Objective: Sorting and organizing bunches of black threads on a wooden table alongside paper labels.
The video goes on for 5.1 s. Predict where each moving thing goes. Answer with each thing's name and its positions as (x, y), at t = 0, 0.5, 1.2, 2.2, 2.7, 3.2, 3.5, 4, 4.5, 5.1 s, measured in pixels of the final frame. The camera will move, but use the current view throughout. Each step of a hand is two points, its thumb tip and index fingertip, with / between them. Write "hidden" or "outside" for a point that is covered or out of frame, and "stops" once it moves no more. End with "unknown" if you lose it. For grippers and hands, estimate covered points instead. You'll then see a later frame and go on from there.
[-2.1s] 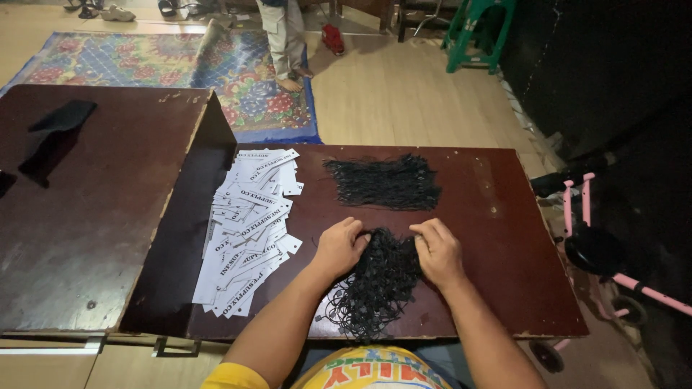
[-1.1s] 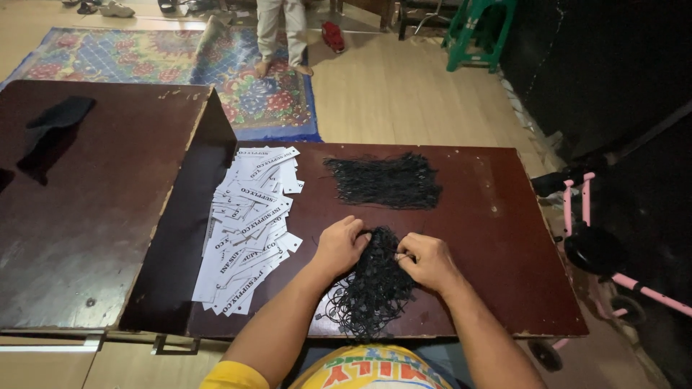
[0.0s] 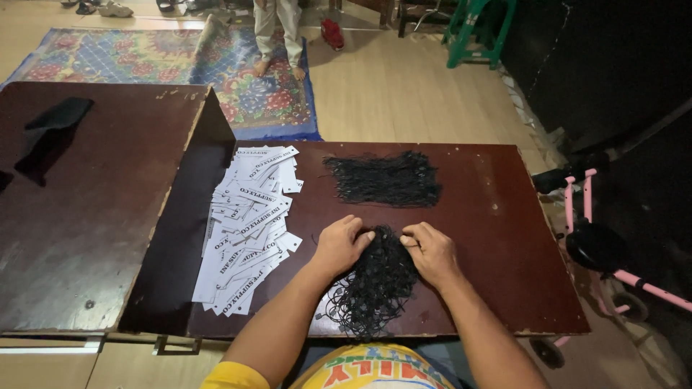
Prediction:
left hand: (372, 235)/(360, 235) (372, 241)/(357, 238) (371, 241)/(360, 236) (371, 240)/(359, 238) (372, 240)/(362, 235) (372, 240)/(356, 238) (371, 241)/(357, 237) (371, 241)/(357, 238) (375, 237)/(358, 235) (419, 255)/(418, 222)
right hand: (401, 237)/(404, 234) (400, 240)/(405, 241) (407, 241)/(405, 239) (406, 240)/(405, 238) (403, 240)/(404, 236) (410, 238)/(409, 234) (407, 237)/(403, 231) (409, 235)/(407, 231) (416, 231)/(417, 227) (408, 239)/(406, 238)

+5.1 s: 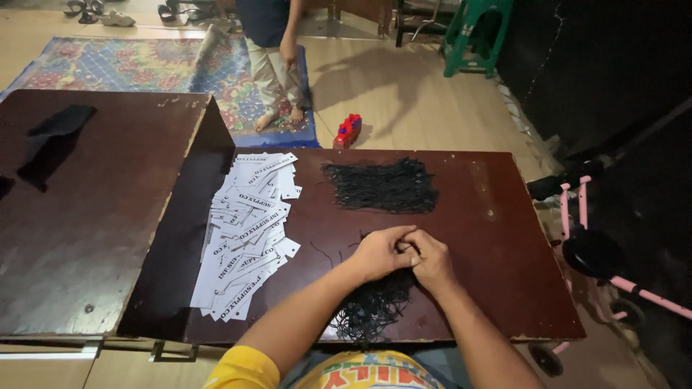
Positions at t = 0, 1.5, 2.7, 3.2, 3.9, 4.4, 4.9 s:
left hand: (416, 259)/(415, 227) (400, 246)/(390, 246) (394, 242)/(395, 235) (395, 244)/(398, 236) (392, 246)/(389, 243) (397, 246)/(387, 246) (398, 244)/(391, 247)
right hand: (405, 244)/(403, 243) (424, 228)/(419, 226) (409, 238)/(405, 236) (397, 247)/(398, 244) (410, 235)/(408, 232) (400, 253)/(393, 235) (399, 243)/(394, 237)

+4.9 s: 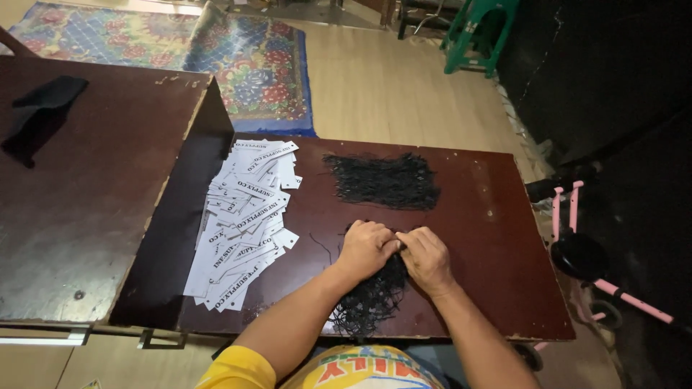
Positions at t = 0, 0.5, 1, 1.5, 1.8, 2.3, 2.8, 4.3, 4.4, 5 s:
left hand: (399, 241)/(391, 244) (396, 235)/(395, 235) (398, 244)/(392, 244) (387, 241)/(383, 237) (381, 233)/(373, 231) (387, 237)/(380, 237) (381, 233)/(375, 235) (391, 244)/(386, 242) (393, 235)/(385, 237) (399, 263)/(394, 262)
right hand: (400, 240)/(396, 234) (399, 240)/(399, 228) (399, 242)/(393, 232) (430, 224)/(427, 223) (423, 225)/(419, 224) (425, 224)/(420, 220) (430, 223)/(424, 220) (435, 223)/(431, 218) (417, 232)/(415, 228) (436, 225)/(433, 221)

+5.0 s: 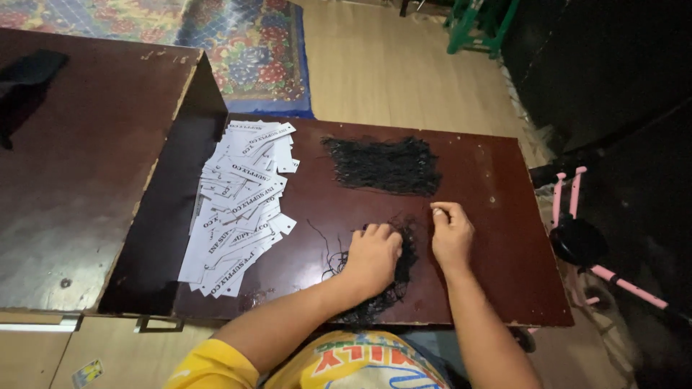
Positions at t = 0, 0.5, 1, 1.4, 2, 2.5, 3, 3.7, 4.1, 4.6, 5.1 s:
tangled bunch of black threads: (381, 274) (382, 267) (388, 252) (388, 256) stops
left hand: (399, 251)/(394, 249) (391, 232)/(386, 230) (393, 215)/(385, 221) (394, 234)/(386, 239) (386, 228)/(379, 232) (379, 219)/(382, 224) (376, 214)/(374, 216) (348, 197)/(343, 198) (341, 201)/(332, 198) (335, 198)/(332, 194) (341, 201)/(341, 197)
right hand: (438, 212)/(434, 208) (430, 215)/(424, 211) (428, 216)/(422, 211) (417, 219)/(412, 214) (406, 227)/(399, 224) (417, 220)/(411, 218) (407, 224)/(400, 221) (433, 211)/(432, 203) (427, 213)/(427, 208) (437, 209)/(436, 203) (452, 212)/(453, 200)

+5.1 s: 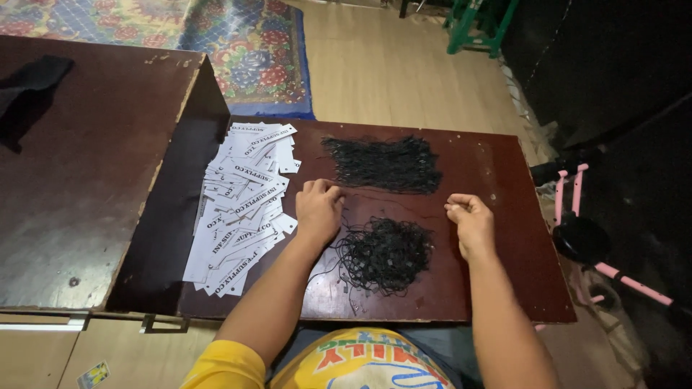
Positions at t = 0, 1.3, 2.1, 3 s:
left hand: (341, 201)/(341, 197) (356, 213)/(344, 192) (357, 216)/(350, 192) (362, 216)/(346, 191)
right hand: (452, 209)/(452, 198) (434, 219)/(434, 212) (429, 218)/(434, 208) (425, 217)/(434, 204)

